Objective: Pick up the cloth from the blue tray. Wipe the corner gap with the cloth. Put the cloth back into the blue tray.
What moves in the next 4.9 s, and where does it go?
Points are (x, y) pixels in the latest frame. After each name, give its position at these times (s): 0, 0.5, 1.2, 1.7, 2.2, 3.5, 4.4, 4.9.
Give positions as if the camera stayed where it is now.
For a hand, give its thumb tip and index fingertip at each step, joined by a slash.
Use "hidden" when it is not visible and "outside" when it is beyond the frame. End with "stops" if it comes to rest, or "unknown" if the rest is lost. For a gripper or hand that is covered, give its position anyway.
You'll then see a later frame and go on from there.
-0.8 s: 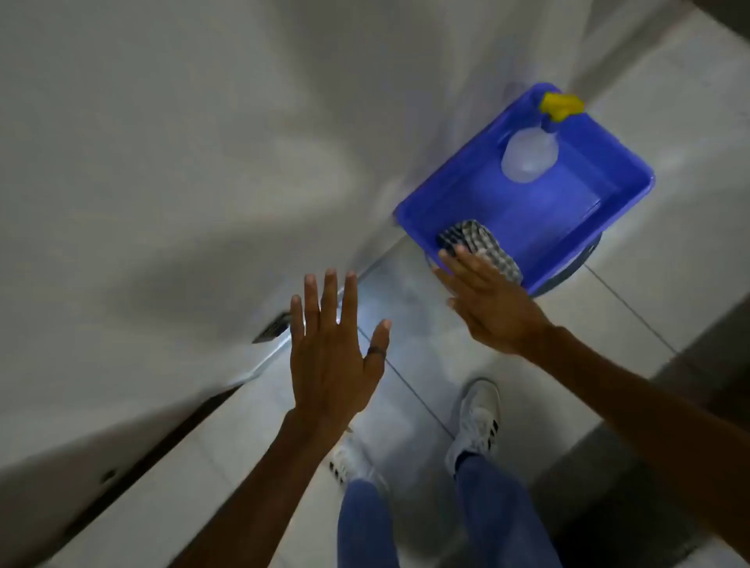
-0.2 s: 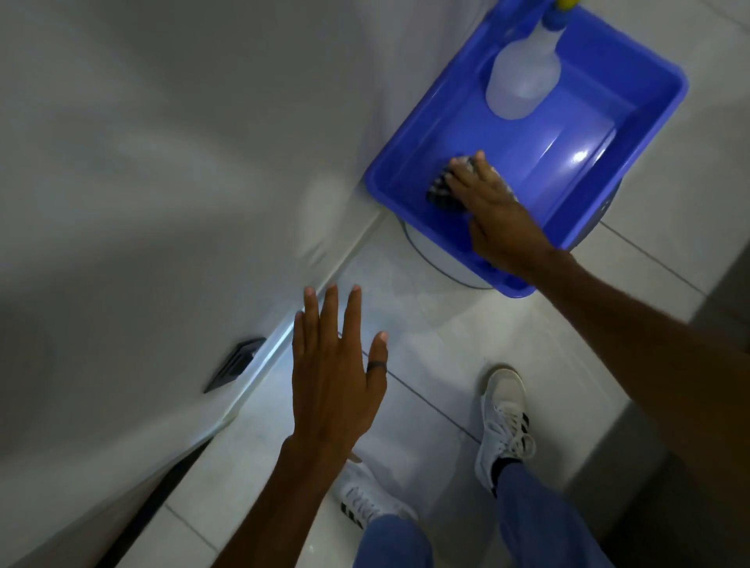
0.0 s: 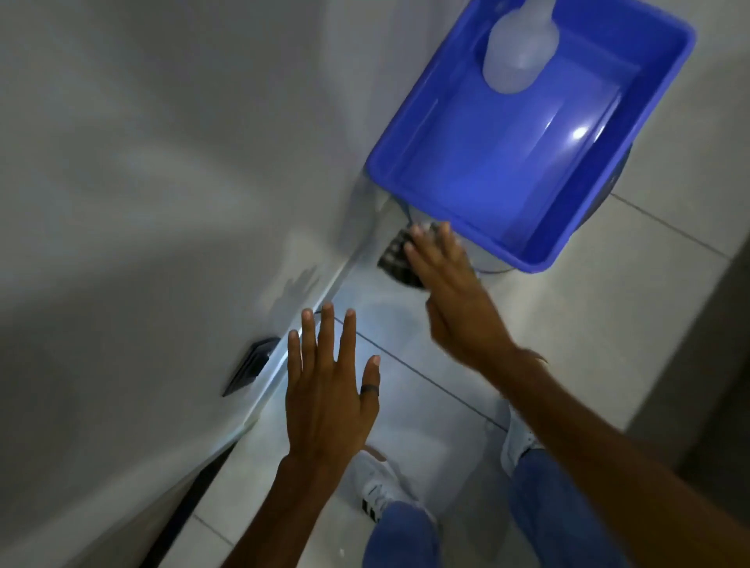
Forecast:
black and white checkered cloth: (407, 258) (383, 264) (355, 265) (345, 281) (348, 270) (385, 207) (414, 371) (498, 200)
left hand: (378, 357)/(347, 308) (354, 285)/(346, 247) (318, 304)/(324, 268) (292, 327)/(300, 295) (292, 324)/(296, 294) (288, 336)/(293, 305) (352, 352)/(325, 307) (464, 296)/(419, 235)
right hand: (444, 294)/(415, 240) (387, 267)/(391, 239) (342, 266)/(357, 248) (332, 286)/(349, 269) (339, 272)/(355, 254) (376, 214)/(389, 202) (404, 366)/(408, 332) (508, 201)/(504, 181)

